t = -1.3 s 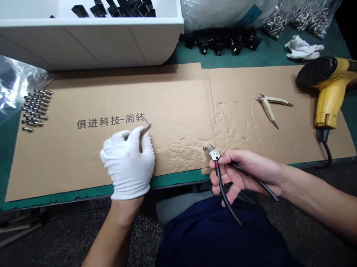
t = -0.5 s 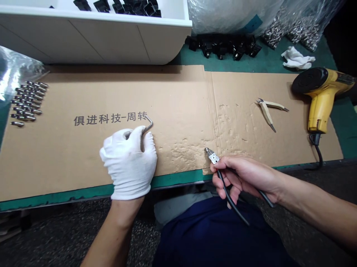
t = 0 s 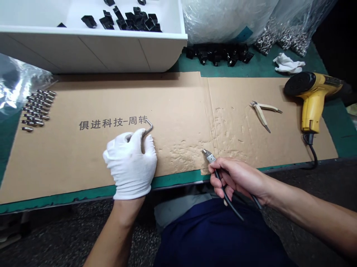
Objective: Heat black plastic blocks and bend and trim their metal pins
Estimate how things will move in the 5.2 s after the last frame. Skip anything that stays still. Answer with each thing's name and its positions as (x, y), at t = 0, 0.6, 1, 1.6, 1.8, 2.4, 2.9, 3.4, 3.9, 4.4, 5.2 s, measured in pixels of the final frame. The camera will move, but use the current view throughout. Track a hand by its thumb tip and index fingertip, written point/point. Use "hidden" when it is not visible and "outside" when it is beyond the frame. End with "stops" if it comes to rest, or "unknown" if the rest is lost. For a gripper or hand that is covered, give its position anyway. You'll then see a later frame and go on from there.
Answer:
black and red handled pliers: (215, 166) (213, 147) (237, 153) (226, 160) (200, 156) (189, 180) (168, 188) (168, 187) (190, 184) (190, 184) (192, 182)
cream handled cutters: (261, 111) (261, 111) (261, 111) (261, 111) (261, 111) (235, 142) (202, 167) (206, 178) (213, 170) (200, 167) (196, 166)
small metal pin: (204, 151) (206, 130) (228, 137) (223, 137) (202, 135) (187, 164) (167, 170) (168, 170) (189, 169) stops
right hand: (212, 166)/(212, 176) (215, 141)/(204, 170) (227, 154)/(222, 184) (265, 144)/(241, 142) (253, 123)/(263, 103) (239, 144)/(229, 138) (200, 188)/(199, 163) (202, 187)/(199, 173) (216, 173)/(213, 177) (200, 171)/(214, 184) (196, 169)/(214, 180)

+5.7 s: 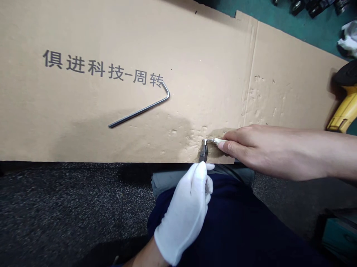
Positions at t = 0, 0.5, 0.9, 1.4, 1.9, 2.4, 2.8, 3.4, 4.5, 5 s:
left hand: (209, 167)/(217, 170) (204, 164)/(213, 168) (201, 164)/(213, 170) (201, 164)/(212, 173) (202, 162)/(214, 169) (202, 159)/(215, 170) (202, 162)/(214, 172) (199, 160)/(212, 171) (195, 157)/(210, 176) (192, 158)/(209, 175)
right hand: (219, 148)/(237, 162) (219, 147)/(240, 162) (221, 147)/(233, 162) (220, 149)/(229, 164) (219, 148)/(228, 164) (221, 153)/(233, 163) (220, 154)/(228, 164) (215, 151)/(228, 163) (214, 142)/(221, 163) (213, 142)/(218, 162)

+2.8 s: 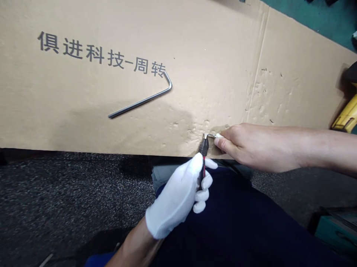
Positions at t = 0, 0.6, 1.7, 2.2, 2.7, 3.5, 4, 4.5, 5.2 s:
cream handled cutters: (219, 137) (220, 138) (226, 139) (224, 141) (225, 143) (226, 142) (217, 167) (222, 134) (210, 140)
left hand: (202, 157)/(215, 166) (200, 154)/(212, 165) (196, 151)/(210, 170) (193, 152)/(209, 170) (196, 152)/(212, 167) (196, 152)/(212, 168) (199, 153)/(207, 175) (199, 154)/(212, 168) (198, 151)/(209, 173)
right hand: (221, 149)/(229, 159) (217, 145)/(229, 157) (216, 136)/(222, 158) (215, 137)/(219, 157) (214, 141)/(222, 158) (216, 136)/(226, 155) (210, 168)/(217, 188) (217, 139)/(217, 142) (209, 141)/(216, 142)

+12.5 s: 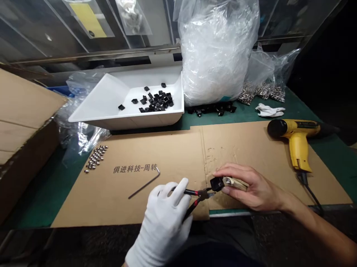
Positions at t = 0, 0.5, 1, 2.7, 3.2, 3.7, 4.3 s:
black and red handled pliers: (197, 197) (198, 203) (198, 206) (182, 190) (172, 176) (180, 164) (183, 163)
cream handled cutters: (234, 183) (236, 188) (238, 192) (218, 167) stops
yellow heat gun: (297, 133) (297, 133) (297, 133) (297, 133) (294, 141) (290, 150) (265, 151)
black plastic block: (217, 183) (218, 189) (220, 196) (189, 173) (175, 162) (186, 153) (190, 152)
left hand: (185, 207)/(192, 198) (185, 213)/(191, 205) (186, 216)/(189, 210) (184, 194)/(187, 183) (178, 188)/(182, 181) (179, 180)/(189, 176) (177, 161)/(193, 176)
right hand: (226, 189)/(214, 177) (230, 194)/(214, 181) (230, 198)/(214, 185) (273, 147)/(293, 136) unknown

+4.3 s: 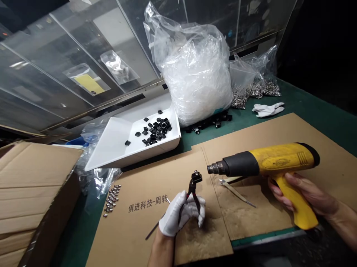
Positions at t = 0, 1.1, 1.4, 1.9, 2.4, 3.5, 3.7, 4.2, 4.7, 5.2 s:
black plastic block: (196, 177) (199, 176) (199, 176) (199, 176) (200, 177) (201, 177) stops
left hand: (185, 190)/(205, 203) (188, 191)/(206, 204) (188, 191)/(207, 203) (188, 191)/(207, 203) (188, 191)/(207, 204) (188, 191)/(208, 203) (189, 192)/(208, 205) (190, 194)/(208, 206) stops
right hand: (282, 174)/(277, 191) (283, 175)/(274, 185) (286, 178)/(271, 182) (286, 178)/(275, 187) (286, 177)/(273, 183) (286, 178)/(274, 185) (285, 178)/(275, 187) (286, 178)/(276, 190) (286, 177)/(272, 184) (285, 177)/(272, 184)

